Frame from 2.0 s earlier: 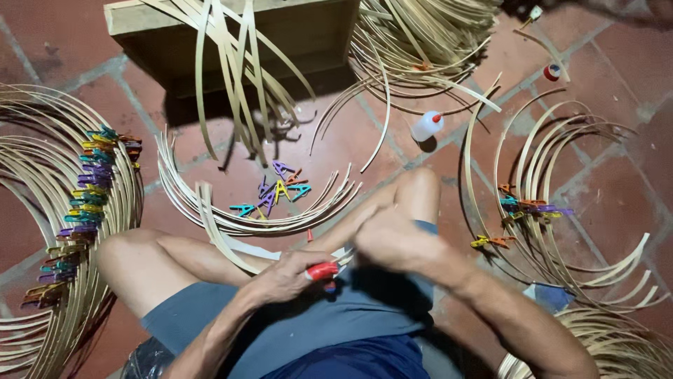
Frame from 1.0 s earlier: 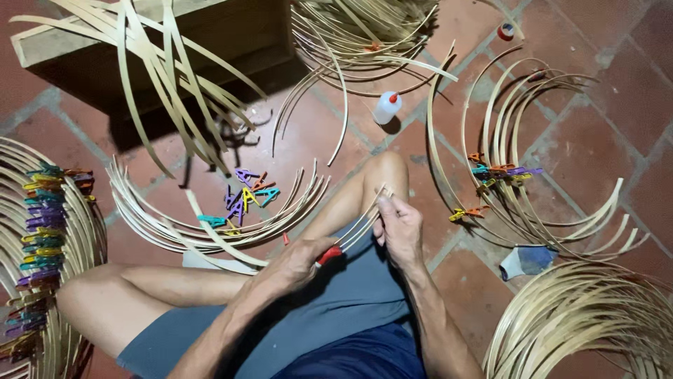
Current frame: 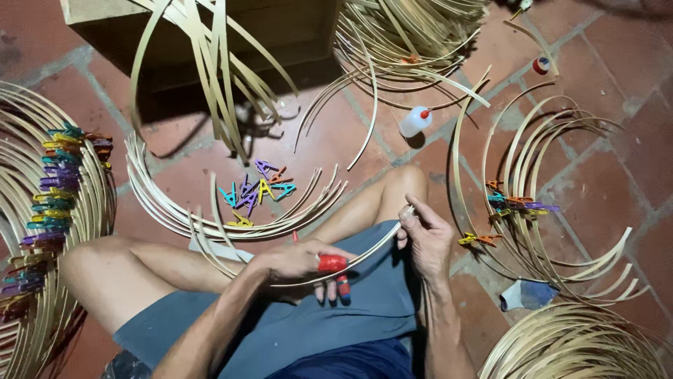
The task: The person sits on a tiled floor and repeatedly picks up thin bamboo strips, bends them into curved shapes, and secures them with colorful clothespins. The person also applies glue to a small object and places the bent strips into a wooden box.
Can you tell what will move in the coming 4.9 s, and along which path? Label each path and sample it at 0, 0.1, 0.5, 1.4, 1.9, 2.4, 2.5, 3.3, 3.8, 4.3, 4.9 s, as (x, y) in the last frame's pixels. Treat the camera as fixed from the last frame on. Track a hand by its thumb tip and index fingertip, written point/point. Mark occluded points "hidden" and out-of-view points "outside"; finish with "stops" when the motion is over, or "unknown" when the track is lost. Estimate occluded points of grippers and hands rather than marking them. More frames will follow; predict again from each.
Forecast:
small bunch of bamboo strips: (294, 283) (296, 281) (284, 290) (297, 306) (283, 304) (288, 305) (287, 303) (243, 229) hidden hidden hidden
small bunch of bamboo strips: (363, 74) (363, 74) (363, 74) hidden hidden hidden hidden (387, 85) (408, 80) (564, 60) (355, 202)
left hand: (342, 263)/(359, 266) (355, 259)/(368, 262) (372, 263)/(383, 270) (375, 299)/(387, 295) (360, 294)/(372, 290) (358, 298)/(365, 303) (358, 297)/(367, 300) (328, 231)/(324, 206) (328, 229)/(323, 211) (331, 222)/(326, 199) (357, 177)/(371, 186)
right hand: (404, 214)/(410, 195) (407, 213)/(411, 193) (419, 222)/(410, 201) (383, 245)/(382, 271) (378, 247)/(370, 271) (363, 248)/(367, 273) (363, 249)/(367, 275) (370, 93)/(389, 76) (409, 54)/(409, 51) outside (383, 269)/(387, 249)

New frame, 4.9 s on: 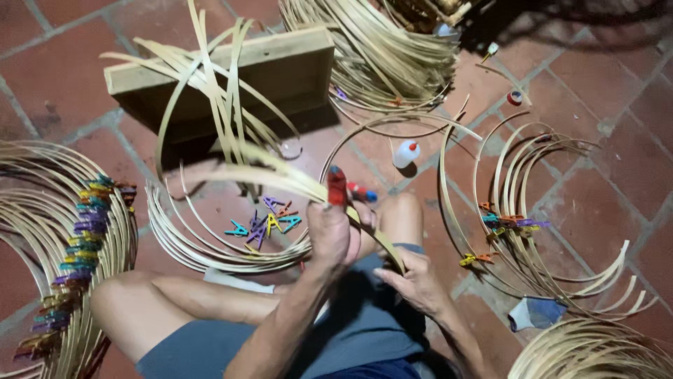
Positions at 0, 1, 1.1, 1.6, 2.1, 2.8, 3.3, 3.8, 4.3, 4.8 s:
small bunch of bamboo strips: (342, 205) (251, 291) (267, 288) (260, 298) (261, 298) (269, 312) (268, 322) (264, 266) hidden hidden
loose bundle of flat bamboo strips: (223, 100) (223, 100) (223, 100) (223, 100) (223, 100) (223, 100) (223, 100) (223, 100) (211, 86) (211, 99)
left hand: (337, 178)/(352, 187) (273, 285)/(297, 282) (313, 310)/(318, 300) (331, 266)/(339, 272) (343, 260)/(353, 261) (346, 283)/(354, 288) (348, 294)/(353, 298) (319, 260)/(317, 257) (240, 224)/(239, 209) (216, 135)/(217, 135)
right hand: (375, 268)/(378, 249) (332, 265)/(328, 258) (338, 262)/(336, 256) (342, 208)/(327, 182) (372, 222)/(355, 226) (342, 242)/(344, 261) (332, 257)/(340, 274) (321, 133)/(316, 128) (226, 89)/(233, 97) (196, 98)/(193, 102)

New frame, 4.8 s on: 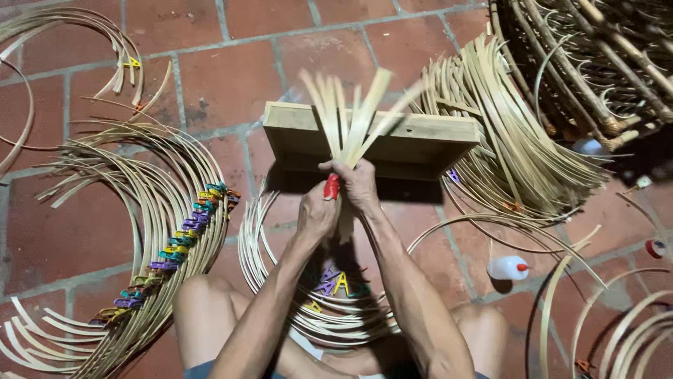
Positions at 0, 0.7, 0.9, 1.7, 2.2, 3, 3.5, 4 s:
loose bundle of flat bamboo strips: (345, 163) (370, 176) (372, 175) (275, 304) (276, 285) (276, 285) hidden hidden
small bunch of bamboo strips: (478, 217) (478, 217) (478, 217) (478, 217) (504, 209) (671, 205) outside outside
left hand: (332, 191)/(332, 190) (390, 174)/(385, 174) (400, 168)/(392, 168) (280, 263)/(260, 246) (337, 301)/(339, 284) (342, 296)/(339, 277) (449, 346)/(455, 312) (309, 319)/(317, 305)
right hand: (335, 160)/(329, 160) (348, 219)/(348, 215) (359, 208)/(353, 206) (333, 345)/(342, 321) (480, 217)/(483, 204) (619, 199)/(619, 210) (444, 368)/(452, 358) outside

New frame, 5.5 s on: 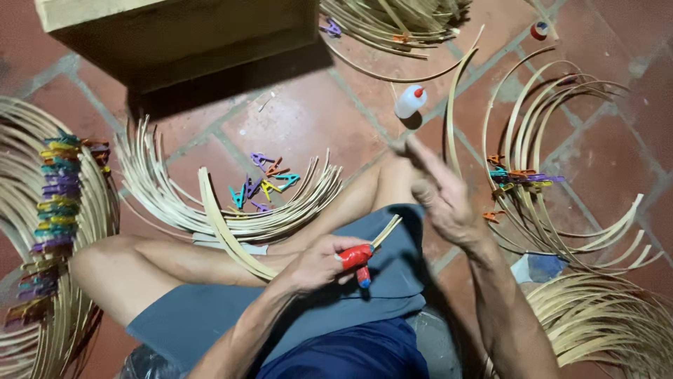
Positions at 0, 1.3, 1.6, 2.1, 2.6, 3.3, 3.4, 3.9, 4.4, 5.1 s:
small bunch of bamboo strips: (268, 276) (267, 262) (264, 261) (264, 260) (266, 264) (245, 226) (232, 221) hidden hidden hidden
pair of bamboo strips: hidden hidden hidden hidden hidden hidden hidden (382, 65) (394, 28) (408, 187)
left hand: (367, 255)/(376, 260) (360, 270)/(368, 236) (358, 274)/(366, 242) (345, 272)/(357, 239) (347, 277)/(357, 249) (331, 234)/(334, 216) (321, 223)/(321, 205) (314, 220)/(302, 191) (312, 218)/(300, 192) (316, 225)/(308, 196)
right hand: (392, 194)/(388, 156) (380, 212)/(372, 229) (368, 216)/(366, 233) (372, 219)/(365, 230) (357, 225)/(358, 235) (386, 149)/(381, 151) (380, 105)/(382, 101) (369, 58)/(372, 52) (383, 16)/(391, 21) (389, 207)/(385, 208)

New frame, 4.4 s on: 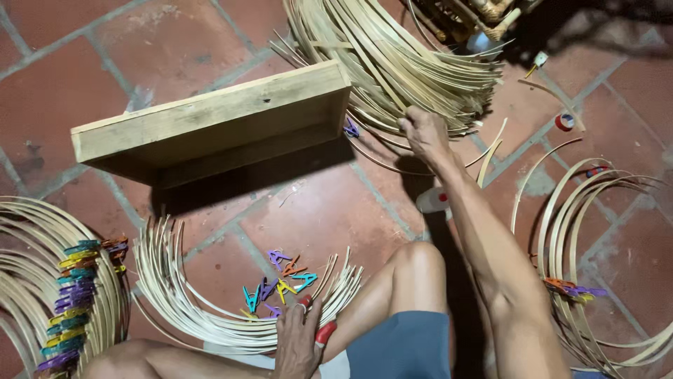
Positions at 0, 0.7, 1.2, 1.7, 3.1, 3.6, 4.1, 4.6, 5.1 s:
orange clothespin: (424, 155) (424, 155) (424, 155) (424, 155) (424, 155) (393, 139) (370, 126) (355, 187) (337, 257)
purple clothespin: (350, 128) (350, 128) (350, 128) (350, 128) (350, 128) (350, 128) (350, 128) (358, 143) (326, 246)
pair of bamboo strips: (412, 128) (442, 333) outside outside outside (202, 358) (212, 343) (204, 335) (201, 337)
left hand: (330, 328)/(317, 299) (336, 357)/(328, 327) outside outside (357, 367)/(370, 340) (371, 341)/(377, 315) (321, 315)/(321, 293) (335, 310)/(332, 286) (336, 309)/(329, 288)
right hand: (401, 118)/(408, 122) (417, 331)/(412, 329) outside/(372, 377) (434, 327)/(412, 311) (417, 268)/(411, 271) (413, 141)/(427, 140) (376, 134)/(383, 126) (356, 157)/(355, 152) (393, 146)/(393, 142)

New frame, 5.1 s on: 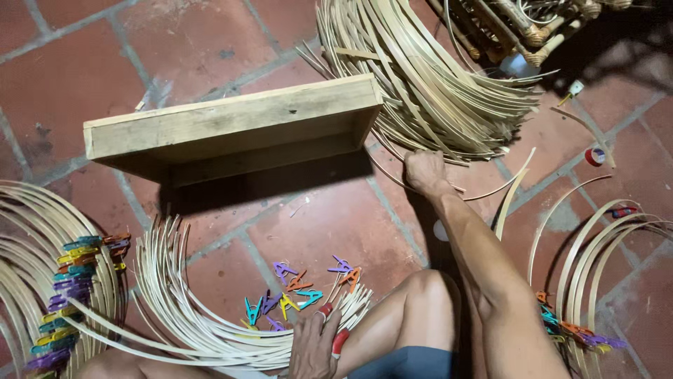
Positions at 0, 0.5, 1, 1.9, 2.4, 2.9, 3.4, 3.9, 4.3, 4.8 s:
pair of bamboo strips: (200, 356) (200, 363) outside outside outside outside outside outside outside (193, 336)
pair of bamboo strips: (419, 160) (474, 249) (450, 361) outside outside outside outside outside outside (228, 326)
left hand: (343, 334)/(337, 311) (329, 337)/(336, 308) (341, 372)/(334, 340) outside outside outside outside outside outside/(374, 365) (325, 333)/(326, 308)
right hand: (415, 165)/(415, 161) (487, 265)/(492, 263) outside outside outside outside outside outside (446, 216)/(440, 214) (391, 143)/(399, 131)

